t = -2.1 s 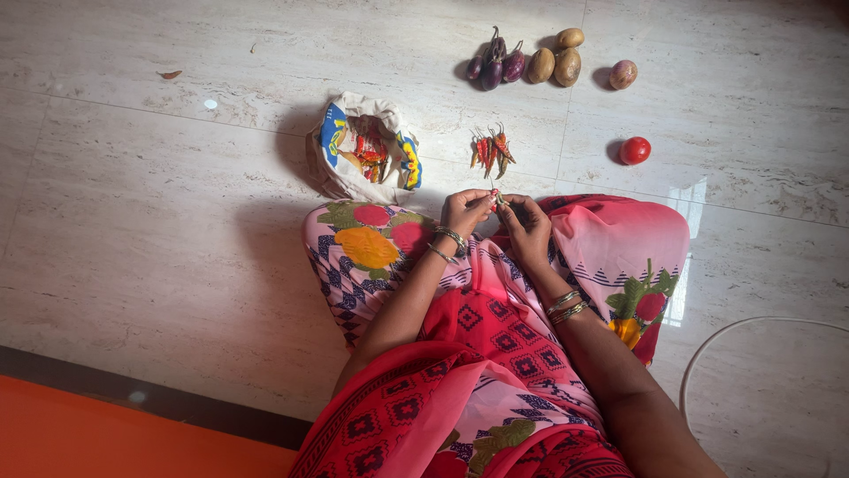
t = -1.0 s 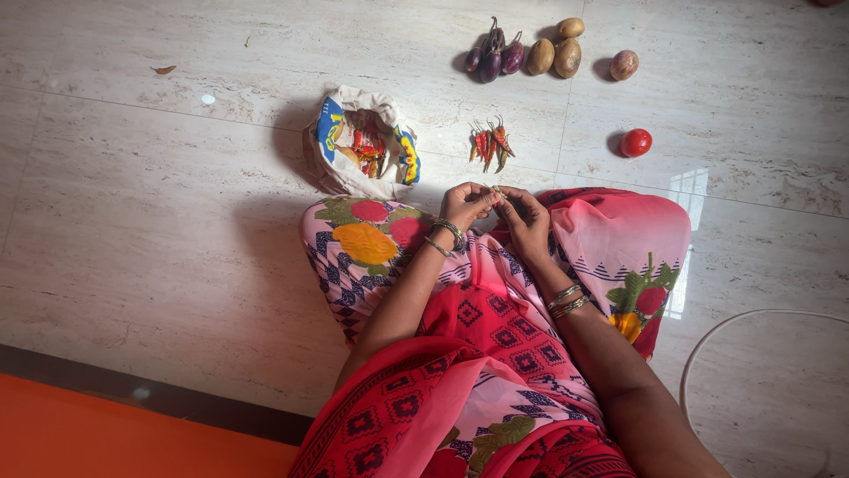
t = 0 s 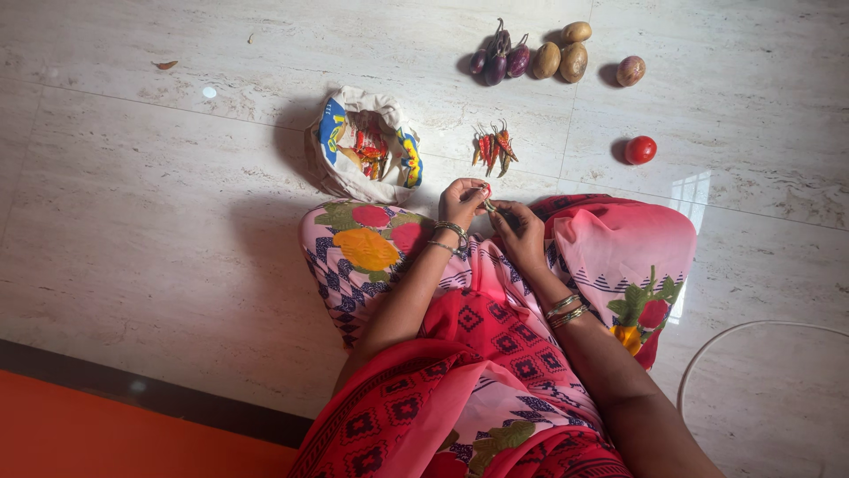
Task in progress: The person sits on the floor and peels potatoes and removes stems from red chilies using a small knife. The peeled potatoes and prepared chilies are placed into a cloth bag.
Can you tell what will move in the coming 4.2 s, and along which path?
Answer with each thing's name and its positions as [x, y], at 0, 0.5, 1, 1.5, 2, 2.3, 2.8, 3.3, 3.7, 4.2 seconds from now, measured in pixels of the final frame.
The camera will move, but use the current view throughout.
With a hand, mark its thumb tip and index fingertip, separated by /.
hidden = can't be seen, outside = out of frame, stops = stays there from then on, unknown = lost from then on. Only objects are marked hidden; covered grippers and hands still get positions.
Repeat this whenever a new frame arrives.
small dark green scraping tool: [494, 210] [483, 226] [485, 225] [480, 226] [485, 217] [498, 199] [515, 193] [512, 196] [506, 195] [513, 191]
small red chili: [484, 190] [483, 147] [481, 150] [481, 150] [481, 150] hidden hidden hidden hidden hidden
small red chili: hidden hidden hidden hidden [418, 169] hidden hidden hidden [493, 200] [487, 198]
left hand: [485, 190]/[482, 187] [493, 172]/[495, 158] [384, 145]/[385, 143] [395, 167]/[383, 155] [419, 182]/[424, 166] [485, 201]/[489, 190] [490, 224]/[489, 214] [495, 218]/[496, 213] [494, 202]/[492, 199] [482, 198]/[481, 188]
right hand: [494, 215]/[495, 205] [482, 232]/[482, 220] [483, 233]/[481, 219] [478, 233]/[478, 222] [484, 222]/[483, 214] [502, 207]/[502, 194] [521, 198]/[522, 187] [515, 200]/[516, 190] [506, 202]/[509, 189] [519, 199]/[521, 184]

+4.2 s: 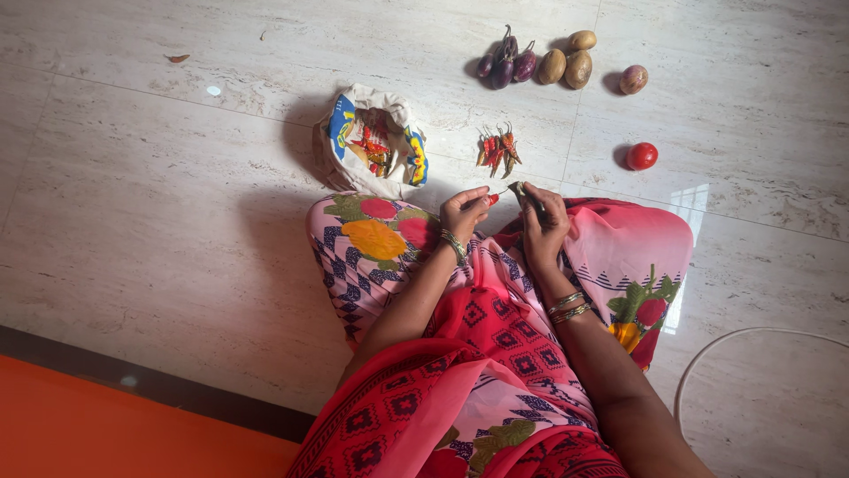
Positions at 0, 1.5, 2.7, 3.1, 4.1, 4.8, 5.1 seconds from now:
small dark green scraping tool: [520, 193] [499, 203] [499, 207] [513, 203] [497, 210] [497, 219] [493, 221]
small red chili: [492, 199] [495, 193] [493, 196] [500, 205] [486, 159] [493, 160] [493, 160]
left hand: [488, 199]/[487, 189] [492, 205]/[493, 187] [487, 200]/[492, 190] [499, 210]/[502, 197] [485, 171]/[483, 167] [397, 152]/[395, 147] [376, 162]/[373, 161]
right hand: [526, 201]/[527, 186] [505, 215]/[504, 202] [501, 214]/[500, 203] [512, 206]/[514, 194] [499, 217]/[499, 208] [496, 223]/[496, 214] [491, 227]/[491, 217]

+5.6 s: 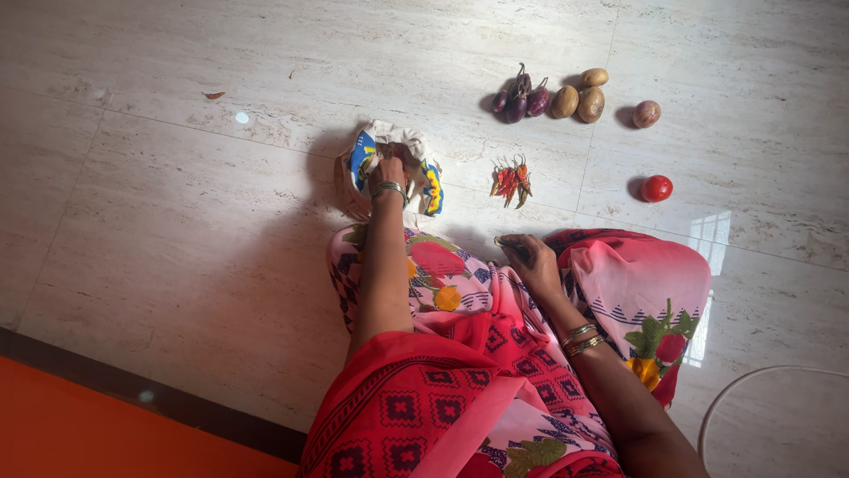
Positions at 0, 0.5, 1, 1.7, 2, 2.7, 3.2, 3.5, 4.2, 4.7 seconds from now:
small dark green scraping tool: [508, 243] [519, 229] [522, 227] [522, 227] [515, 232] [522, 231] [530, 227] [519, 230] stops
orange-red chili: hidden [490, 221] [511, 230] [513, 226] [509, 220] [514, 226] [516, 222] [511, 222] [516, 222] [517, 217]
left hand: [400, 176]/[401, 173] [490, 224]/[491, 216] [511, 229]/[511, 224] [512, 231]/[514, 217] [504, 228]/[507, 211] [511, 233]/[512, 219] [511, 230]/[512, 217] [508, 226]/[504, 214] [511, 227]/[514, 216] [510, 224]/[511, 214]
right hand: [505, 250]/[505, 240] [518, 235]/[520, 226] [524, 233]/[523, 223] [521, 235]/[521, 228] [517, 240]/[518, 231] [522, 238]/[523, 231] [530, 229]/[529, 222] [519, 237]/[519, 227] stops

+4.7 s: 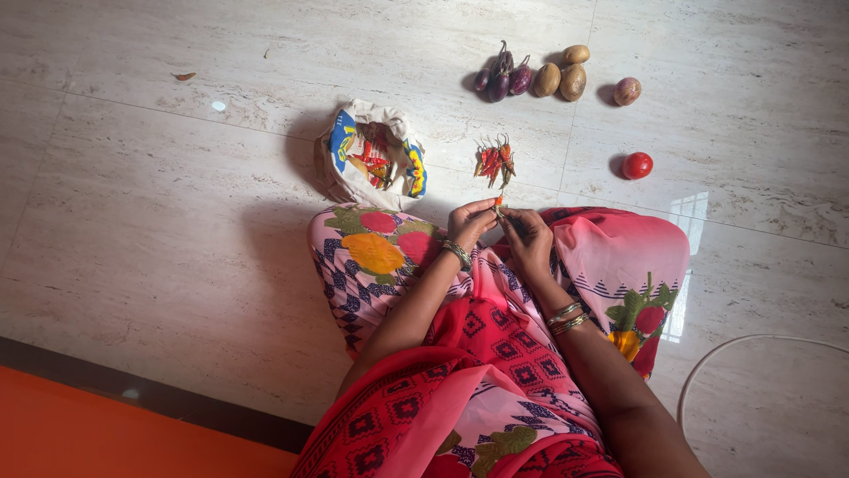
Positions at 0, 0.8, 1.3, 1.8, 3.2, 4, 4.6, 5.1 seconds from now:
small dark green scraping tool: [503, 214] [490, 223] [494, 231] [492, 235] [501, 214] [486, 220] [509, 211] [486, 224]
orange-red chili: [499, 202] [488, 197] [495, 159] [495, 160] hidden hidden hidden hidden
pale oval potato: hidden hidden hidden hidden [469, 197] [483, 209] [498, 227] [480, 207]
left hand: [494, 210]/[495, 200] [489, 200]/[485, 198] [494, 186]/[491, 171] [398, 164]/[392, 162] [463, 181]/[467, 176] [467, 199]/[481, 197] [492, 203]/[501, 214] [466, 189]/[482, 195]
right hand: [504, 222]/[504, 212] [493, 231]/[491, 222] [492, 238]/[491, 228] [486, 244]/[486, 232] [511, 216]/[507, 206] [485, 244]/[485, 218] [518, 218]/[510, 206] [491, 235]/[486, 221]

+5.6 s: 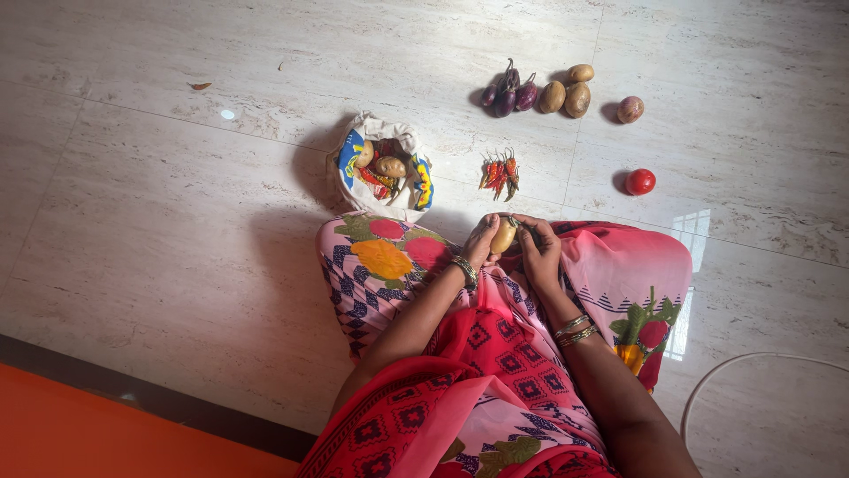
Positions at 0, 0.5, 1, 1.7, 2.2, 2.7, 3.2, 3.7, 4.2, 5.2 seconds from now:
small dark green scraping tool: [515, 223] [485, 245] [515, 227] [513, 222] [510, 220] [506, 220] [494, 226] [497, 228] [520, 225] [525, 224]
pale oval potato: [501, 235] [485, 223] [499, 237] [500, 238] [496, 235] [493, 234] [490, 216] [492, 220] [503, 237] [506, 237]
left hand: [495, 213]/[508, 219] [479, 203]/[489, 213] [499, 214]/[506, 229] [500, 216]/[504, 219] [496, 214]/[503, 215] [492, 210]/[502, 212] [479, 205]/[492, 210] [478, 205]/[496, 210] [497, 220]/[510, 224] [498, 215]/[508, 224]
right hand: [521, 229]/[516, 219] [491, 253]/[485, 240] [518, 230]/[515, 219] [518, 230]/[515, 216] [518, 229]/[516, 215] [514, 230]/[511, 215] [505, 240]/[497, 225] [506, 236]/[500, 223] [527, 232]/[521, 218] [526, 227]/[524, 213]

